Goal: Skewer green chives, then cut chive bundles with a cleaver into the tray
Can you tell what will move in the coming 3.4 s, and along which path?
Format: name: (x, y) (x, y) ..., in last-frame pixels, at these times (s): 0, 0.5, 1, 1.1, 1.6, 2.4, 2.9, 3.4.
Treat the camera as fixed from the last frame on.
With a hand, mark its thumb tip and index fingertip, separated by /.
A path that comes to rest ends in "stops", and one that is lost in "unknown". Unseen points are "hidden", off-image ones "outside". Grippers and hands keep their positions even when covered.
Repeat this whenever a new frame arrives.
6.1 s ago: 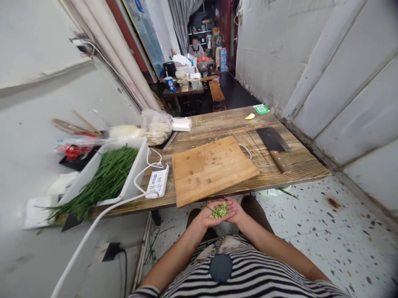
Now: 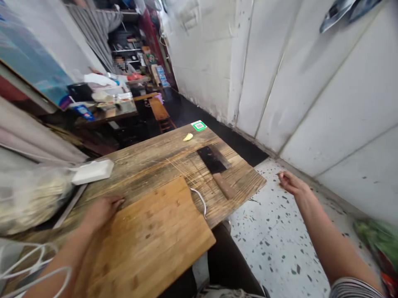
left hand: (124, 199)/(123, 200) (122, 207)/(122, 203) (117, 243)/(125, 232) (123, 257)/(129, 241) (122, 262)/(130, 246) stops

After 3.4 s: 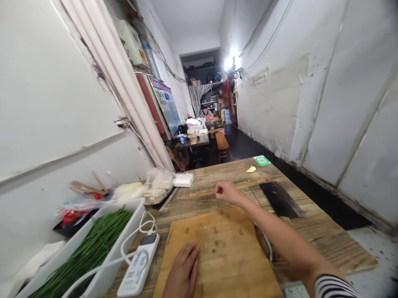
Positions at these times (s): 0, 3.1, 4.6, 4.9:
clear plastic bag: (127, 192) (127, 192) (127, 173) (126, 160)
plump baby napa cabbage: hidden hidden (113, 189) (106, 175)
tapered baby napa cabbage: hidden hidden (120, 178) (122, 167)
left hand: (195, 262)/(199, 250) (188, 280)/(182, 292) unknown
right hand: (220, 195)/(218, 195) (131, 192)/(137, 197) (104, 147)/(109, 148) (110, 131)/(109, 131)

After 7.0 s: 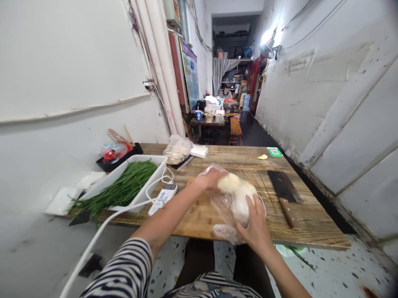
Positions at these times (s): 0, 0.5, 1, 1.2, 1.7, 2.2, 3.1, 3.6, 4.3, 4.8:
clear plastic bag: (231, 203) (229, 212) (228, 203) (229, 206) (224, 199) (228, 200) (231, 203) (230, 195) (223, 200) (222, 184)
plump baby napa cabbage: (228, 182) (228, 185) (226, 180) (226, 181) (227, 182) (227, 182) (220, 179) (196, 155) (187, 163) (182, 166)
tapered baby napa cabbage: (243, 204) (248, 201) (244, 206) (244, 206) (244, 206) (244, 206) (243, 210) (242, 207) (239, 212) (236, 199)
right hand: (240, 218)/(246, 196) (233, 197)/(239, 185) (236, 172)/(239, 177) (237, 174)/(238, 178) (242, 172)/(237, 174) (235, 171)/(235, 174) (236, 181)/(233, 182) (244, 182)/(242, 181) (234, 202)/(228, 186) (239, 190)/(240, 181)

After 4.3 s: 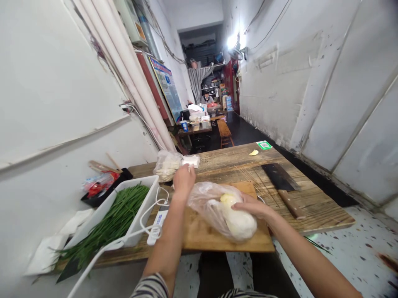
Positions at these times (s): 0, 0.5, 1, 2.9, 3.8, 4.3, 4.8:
clear plastic bag: (219, 209) (215, 191) (219, 195) (232, 202) (207, 198) (209, 200) (191, 208)
tapered baby napa cabbage: (238, 217) (233, 204) (234, 206) (209, 167) stops
bunch of green chives: (113, 219) (113, 219) (113, 219) (113, 219) (113, 219) (113, 219) (120, 211)
left hand: (195, 168)/(192, 172) (235, 200)/(232, 190) unknown
right hand: (233, 207)/(224, 191) (235, 193)/(236, 183) (249, 186)/(245, 189) (235, 173)/(231, 177) (224, 191)/(212, 185) (225, 196)/(216, 194) (205, 201)/(204, 203)

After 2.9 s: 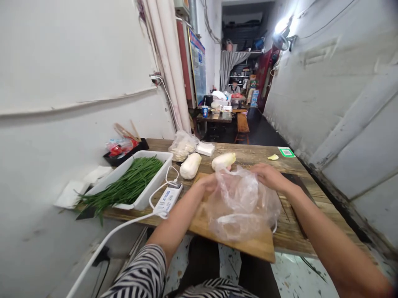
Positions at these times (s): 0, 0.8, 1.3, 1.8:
clear plastic bag: (241, 203) (217, 191) (217, 193) (198, 196)
bunch of green chives: (126, 184) (126, 184) (126, 184) (133, 178)
left hand: (233, 179)/(230, 183) (174, 185)/(180, 180) (178, 219)/(174, 194) (140, 174)/(127, 167)
right hand: (253, 175)/(247, 177) (235, 189)/(223, 180) (235, 194)/(224, 189) (214, 193)/(212, 194)

